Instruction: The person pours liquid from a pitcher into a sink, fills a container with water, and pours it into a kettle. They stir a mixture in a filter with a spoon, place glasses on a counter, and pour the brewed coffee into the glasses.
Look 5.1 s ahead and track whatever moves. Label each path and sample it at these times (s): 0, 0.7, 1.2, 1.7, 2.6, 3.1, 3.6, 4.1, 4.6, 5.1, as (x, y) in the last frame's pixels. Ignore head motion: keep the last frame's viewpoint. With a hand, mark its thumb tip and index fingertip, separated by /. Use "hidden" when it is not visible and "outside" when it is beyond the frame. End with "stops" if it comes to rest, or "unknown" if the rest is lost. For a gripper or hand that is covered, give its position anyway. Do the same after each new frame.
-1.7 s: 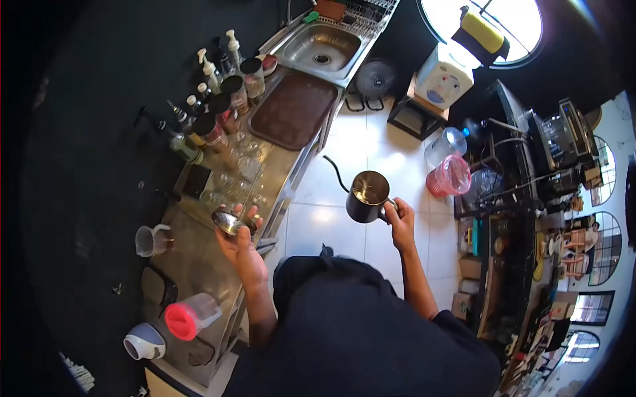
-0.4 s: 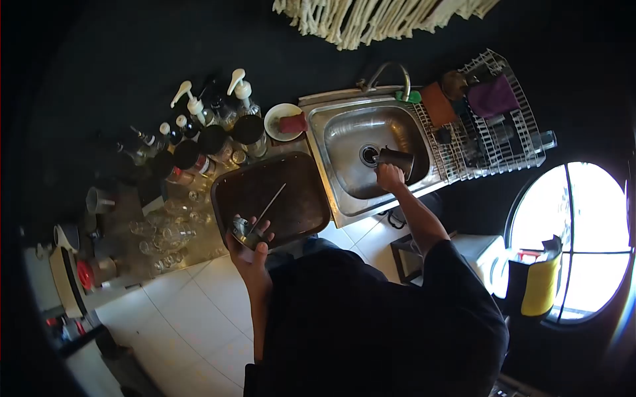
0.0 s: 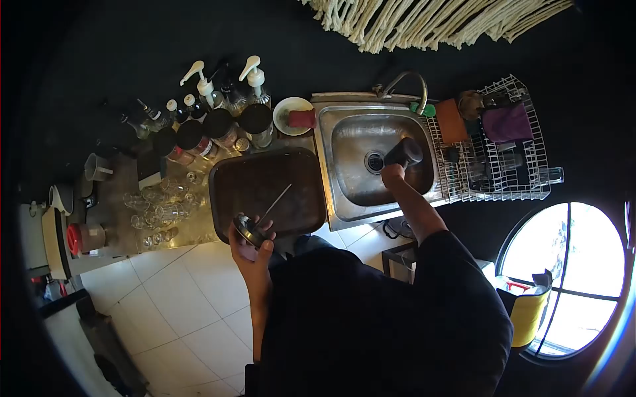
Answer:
black gooseneck kettle: (403, 155) (388, 178) (292, 212) (131, 256) (108, 214) (94, 219) stops
kettle lid with thermometer probe: (250, 230) (226, 266) (156, 335) (133, 363) (61, 280) (47, 243) (55, 235) (58, 233) stops
clear pitcher with red lid: (84, 238) (84, 238) (84, 238) (84, 238) (84, 238) (78, 238) (80, 256) (87, 248) (91, 244) (91, 242)
left hand: (269, 239)/(241, 214) (246, 275)/(217, 249) (167, 342)/(147, 323) (134, 363)/(128, 358) (59, 284)/(61, 272) (46, 250)/(50, 235) (55, 243)/(57, 228) (58, 240)/(60, 227) (61, 240)/(62, 226) unknown
right hand: (385, 176)/(387, 176) (409, 176)/(403, 183) (311, 235)/(301, 225) (132, 260)/(139, 268) (108, 222)/(115, 223) (80, 248)/(84, 259) (84, 265)/(88, 277) (84, 244)/(93, 247) (88, 235)/(96, 236) (87, 233)/(96, 239)

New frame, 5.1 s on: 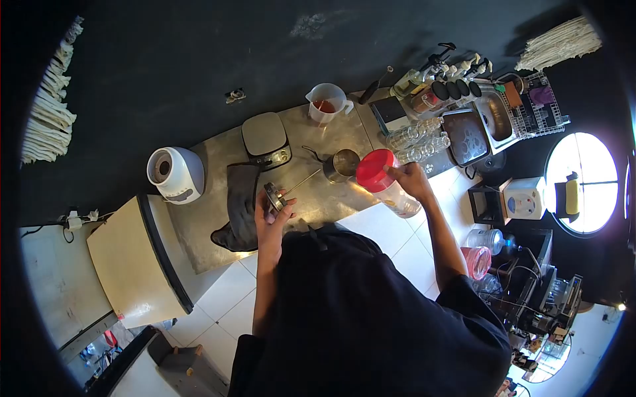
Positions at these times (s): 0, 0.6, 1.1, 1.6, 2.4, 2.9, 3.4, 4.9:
right hand: (386, 169)/(393, 176) (381, 167)/(394, 175) (378, 163)/(392, 171) (378, 162)/(395, 170) (373, 160)/(392, 165) (372, 163)/(392, 167) (373, 161)/(391, 165) (382, 165)/(392, 174)

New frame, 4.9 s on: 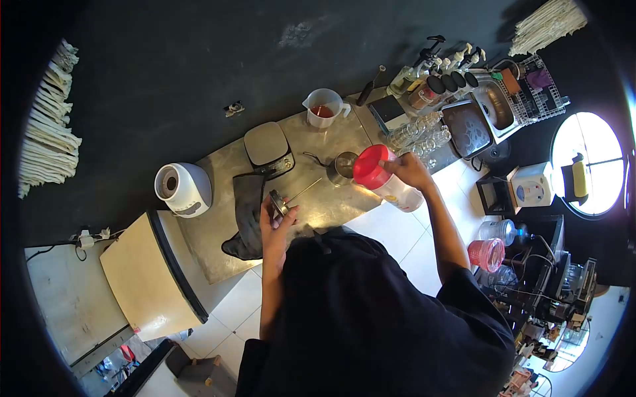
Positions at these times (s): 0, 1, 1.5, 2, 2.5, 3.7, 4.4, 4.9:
kettle lid with thermometer probe: (278, 205) (276, 215) (274, 212) (252, 213) (249, 216) (352, 159) stops
clear pitcher with red lid: (386, 178) (382, 182) (378, 191) (324, 189) (294, 189) stops
left hand: (291, 210)/(277, 195) (290, 220)/(273, 203) (286, 217)/(274, 203) (262, 214)/(252, 205) (269, 217)/(238, 205) (360, 178)/(345, 146) (359, 179)/(339, 146) (361, 175)/(345, 149)
right hand: (382, 164)/(393, 172) (384, 166)/(389, 170) (393, 188)/(396, 203) (342, 200)/(343, 213) (319, 205)/(319, 207) (363, 169)/(360, 171) stops

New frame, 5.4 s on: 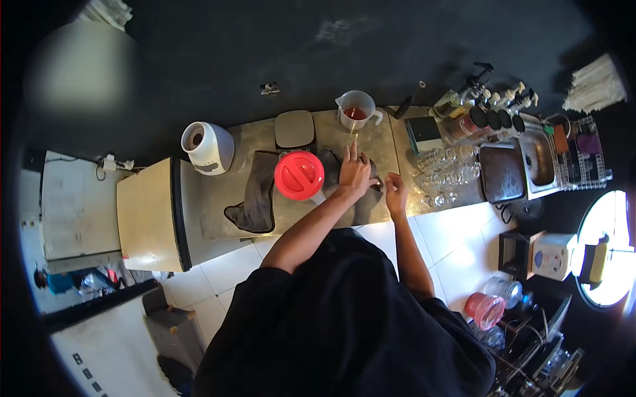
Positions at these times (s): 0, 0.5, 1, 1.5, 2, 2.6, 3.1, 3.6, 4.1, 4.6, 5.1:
black gooseneck kettle: (366, 171) (366, 171) (366, 171) (366, 171) (366, 171) (366, 171) (366, 171) (366, 171) (366, 171) (361, 173) (387, 246)
clear pitcher with red lid: (299, 176) (297, 177) (301, 178) (304, 173) (300, 175) (282, 177) (280, 169) hidden hidden hidden hidden
dark gray cloth: (256, 197) (256, 197) (256, 197) (256, 197) (256, 197) (254, 187) (260, 197) (294, 161) (307, 175) stops
left hand: (372, 186)/(361, 157) (266, 208)/(264, 209) (306, 206)/(284, 169) (307, 203)/(288, 165) (303, 201)/(286, 168) (257, 193)/(249, 187) (252, 198)/(248, 196) (262, 132)/(260, 119) (285, 164)/(278, 144) (302, 188)/(283, 160) (377, 247)/(384, 236)
right hand: (387, 177)/(388, 174) (293, 178)/(302, 167) (300, 177)/(307, 171) (303, 169)/(303, 160) (304, 175)/(298, 168) (294, 171)/(293, 161) (284, 189)/(278, 183) (336, 164)/(342, 150) (360, 200)/(368, 193) (374, 182)/(368, 187) (393, 261)/(383, 262)

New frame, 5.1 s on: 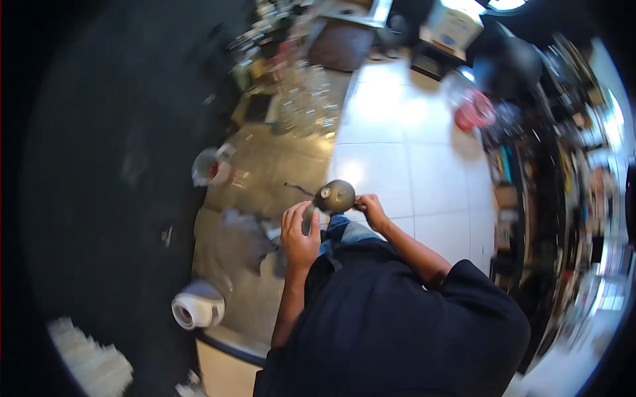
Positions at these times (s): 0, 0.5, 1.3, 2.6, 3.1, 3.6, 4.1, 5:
black gooseneck kettle: (336, 198) (458, 236) (549, 221) (578, 198) (579, 196) stops
left hand: (317, 215)/(310, 204) (473, 210)/(474, 205) (514, 179)/(508, 175) (573, 165)/(573, 157) (573, 166)/(574, 161) stops
right hand: (356, 196)/(352, 206) (454, 254)/(451, 252) (541, 239)/(539, 239) (574, 210)/(574, 209) (576, 208)/(575, 207) (587, 168)/(586, 169) (576, 152)/(575, 153) (582, 158)/(582, 160)

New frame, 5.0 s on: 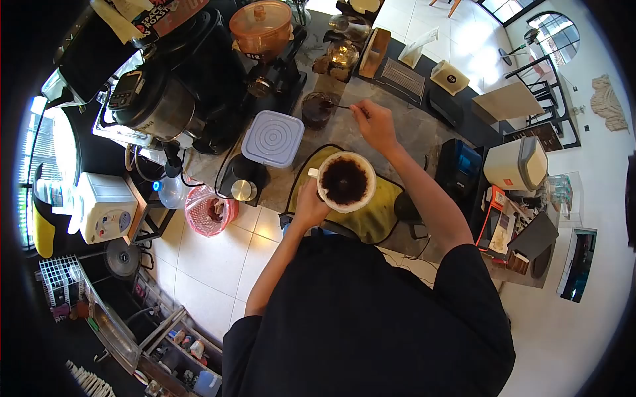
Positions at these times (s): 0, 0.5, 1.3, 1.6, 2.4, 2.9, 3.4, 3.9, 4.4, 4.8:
metal spoon: (338, 106) (335, 110) (336, 107) (337, 109) (351, 121) (363, 179) (352, 187) (353, 189) (356, 190) (361, 190)
right hand: (352, 108)/(356, 110) (350, 115)/(352, 117) (351, 115)/(354, 115) (355, 121)/(358, 119) (379, 134)/(375, 140) (392, 191)/(387, 184) (379, 202)/(374, 198) (375, 199)/(376, 196) (373, 189)/(374, 189) (379, 188)/(380, 189)

